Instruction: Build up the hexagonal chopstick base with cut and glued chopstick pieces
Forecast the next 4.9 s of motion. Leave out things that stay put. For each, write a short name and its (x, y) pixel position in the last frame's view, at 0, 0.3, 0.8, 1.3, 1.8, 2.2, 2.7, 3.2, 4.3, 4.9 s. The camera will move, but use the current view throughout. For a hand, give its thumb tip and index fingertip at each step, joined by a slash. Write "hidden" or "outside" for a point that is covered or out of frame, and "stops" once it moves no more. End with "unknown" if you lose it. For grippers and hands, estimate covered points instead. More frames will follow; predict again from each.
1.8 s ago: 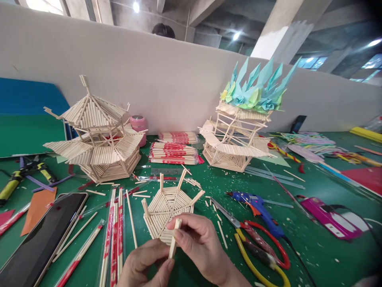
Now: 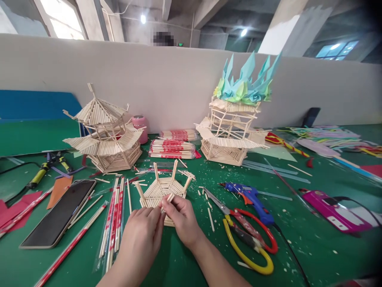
short bundle of cut chopstick pieces: (167, 203) (169, 202) (172, 200) (177, 202) (172, 204) (155, 204) (173, 192) (161, 194) (162, 197) (160, 205)
left hand: (162, 213)/(162, 224) (164, 212)/(163, 225) (161, 222)/(157, 206) (179, 208)/(185, 194) (171, 210)/(180, 198) (160, 195)/(161, 211) (143, 211)/(155, 189) (164, 192)/(167, 200) (163, 196)/(166, 206) (164, 189)/(165, 204)
right hand: (164, 199)/(162, 210) (166, 202)/(163, 210) (181, 187)/(178, 191) (180, 189)/(180, 193) (175, 189)/(170, 192) (159, 211)/(158, 211) (167, 197)/(165, 209) (157, 204)/(160, 219) (160, 204)/(157, 211) (193, 186)/(190, 183)

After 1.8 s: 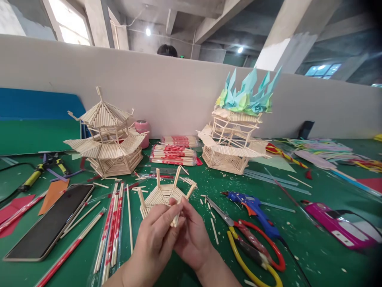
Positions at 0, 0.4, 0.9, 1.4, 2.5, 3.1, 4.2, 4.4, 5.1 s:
short bundle of cut chopstick pieces: (177, 214) (160, 213) (177, 200) (165, 202) (167, 205) (165, 214) (174, 203) (173, 212) (169, 209)
left hand: (177, 220)/(188, 208) (166, 203)/(167, 220) (147, 220)/(159, 196) (169, 200)/(172, 209) (168, 205)/(170, 215) (169, 197)/(169, 213) (176, 206)/(179, 215) (176, 208)/(182, 217) (176, 201)/(181, 216)
right hand: (180, 197)/(174, 200) (164, 221)/(162, 221) (171, 205)/(169, 219) (162, 213)/(164, 229) (164, 213)/(160, 221) (199, 195)/(194, 191) (182, 202)/(178, 194) (172, 202)/(168, 203) (173, 194)/(171, 199)

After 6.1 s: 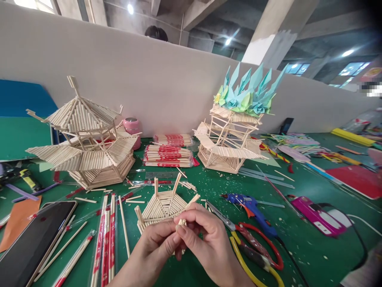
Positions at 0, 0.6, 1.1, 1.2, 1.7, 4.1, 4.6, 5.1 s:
short bundle of cut chopstick pieces: (181, 229) (182, 235) (163, 222) (163, 222) (168, 237) hidden (191, 251) (191, 252)
left hand: (187, 232)/(187, 257) (186, 239)/(194, 251) (170, 212)/(174, 218) (169, 210)/(172, 211) (172, 218)/(178, 223) unknown
right hand: (178, 226)/(175, 231) (184, 227)/(173, 236) (182, 198)/(172, 200) (182, 202)/(174, 203) (167, 268)/(176, 203) (187, 198)/(185, 204) (187, 200)/(186, 202) (187, 211)/(188, 196)

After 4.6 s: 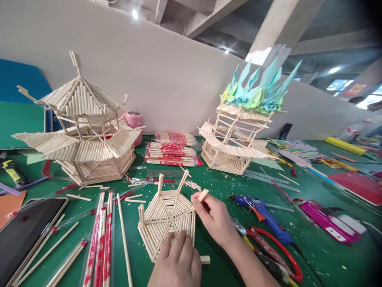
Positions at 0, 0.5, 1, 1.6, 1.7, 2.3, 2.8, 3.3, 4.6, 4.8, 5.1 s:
short bundle of cut chopstick pieces: (201, 260) (201, 260) (207, 266) (153, 250) (153, 246) (148, 242) outside outside outside outside outside
blue hot glue gun: (258, 210) (258, 210) (258, 210) (258, 210) (258, 210) (258, 210) (261, 211) (268, 206) (234, 235) (237, 241) (246, 250)
left hand: (193, 253)/(197, 250) (193, 260)/(198, 251) (197, 265)/(203, 256) (156, 257)/(158, 260) (158, 252)/(160, 255) (154, 254)/(157, 251) outside outside outside outside outside
right hand: (195, 199)/(193, 202) (195, 212)/(195, 197) (236, 194)/(228, 185) (224, 221)/(216, 212) (216, 226)/(207, 219) (217, 225)/(208, 216) (272, 222)/(270, 212) (270, 217)/(270, 216) (245, 261)/(255, 284) (247, 268)/(253, 285) (257, 281)/outside

